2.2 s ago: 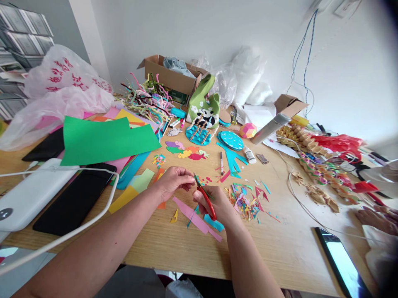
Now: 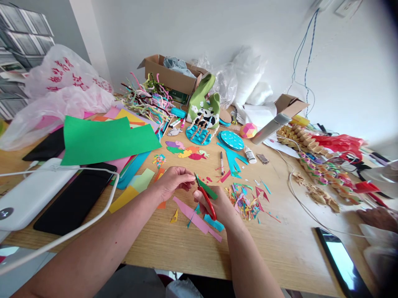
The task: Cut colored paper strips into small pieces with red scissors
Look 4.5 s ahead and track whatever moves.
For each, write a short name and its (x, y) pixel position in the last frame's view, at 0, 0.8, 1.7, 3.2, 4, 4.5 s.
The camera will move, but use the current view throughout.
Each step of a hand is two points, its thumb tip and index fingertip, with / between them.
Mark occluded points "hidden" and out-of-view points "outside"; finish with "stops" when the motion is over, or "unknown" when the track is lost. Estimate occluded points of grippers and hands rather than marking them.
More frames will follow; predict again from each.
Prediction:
red-handled scissors: (205, 197) (205, 197) (205, 197) (205, 197) (213, 190) (233, 186)
small green paper strip: (206, 188) (206, 188) (206, 188) (204, 187) (196, 182) (202, 185)
left hand: (197, 178)/(194, 179) (195, 179)/(193, 179) (195, 179)/(193, 178) (196, 178)/(193, 178) (192, 178)/(190, 179) (186, 185)/(188, 188)
right hand: (190, 195)/(199, 207) (190, 195)/(201, 208) (190, 194)/(200, 206) (189, 195)/(199, 207) (199, 183)/(205, 196) (223, 173)/(219, 186)

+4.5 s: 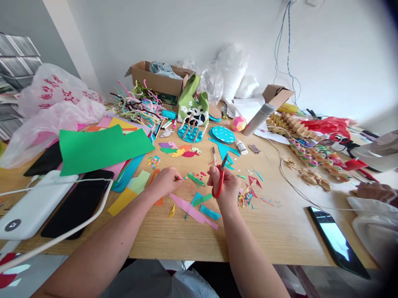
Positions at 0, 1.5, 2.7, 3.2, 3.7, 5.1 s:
red-handled scissors: (221, 176) (205, 183) (203, 187) (186, 197) (248, 188) (209, 179)
small green paper strip: (195, 180) (195, 180) (169, 161) (163, 158) (165, 159) (182, 170)
left hand: (181, 182)/(183, 185) (176, 174)/(180, 174) (175, 159)/(172, 162) (170, 156)/(164, 160) (173, 158)/(168, 161) (192, 175)/(188, 178)
right hand: (210, 166)/(210, 178) (205, 180)/(205, 182) (200, 185)/(196, 181) (186, 195)/(183, 192) (244, 183)/(243, 183) (193, 179)/(199, 179)

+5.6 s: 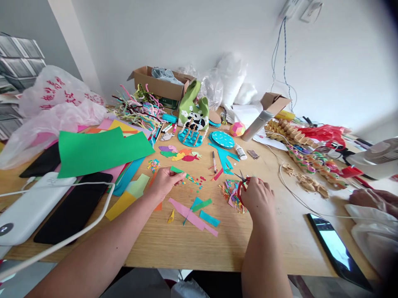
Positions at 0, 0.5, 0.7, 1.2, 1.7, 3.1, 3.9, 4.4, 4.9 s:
red-handled scissors: (241, 185) (211, 181) (208, 183) (218, 186) (251, 189) (197, 192) stops
right hand: (246, 186)/(247, 183) (198, 180)/(203, 180) (191, 182)/(197, 181) (206, 184)/(211, 185) (247, 189)/(248, 193) (184, 188)/(187, 200) (184, 189)/(188, 199) stops

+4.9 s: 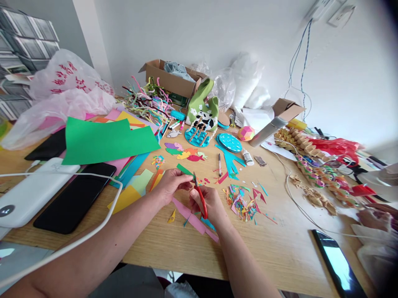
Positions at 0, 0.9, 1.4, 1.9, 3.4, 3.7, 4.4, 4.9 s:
small green paper strip: (185, 171) (185, 172) (187, 170) (190, 169) (196, 170) (196, 170) (192, 170) (196, 170)

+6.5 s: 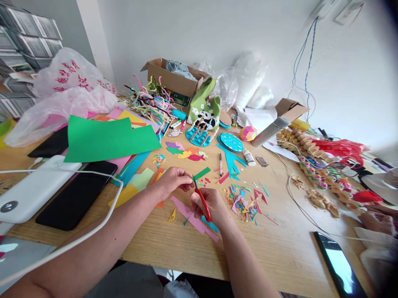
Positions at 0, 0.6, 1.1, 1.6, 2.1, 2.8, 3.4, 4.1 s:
small green paper strip: (201, 173) (202, 174) (203, 175) (203, 178) (204, 184) (203, 186) (203, 185) (198, 184)

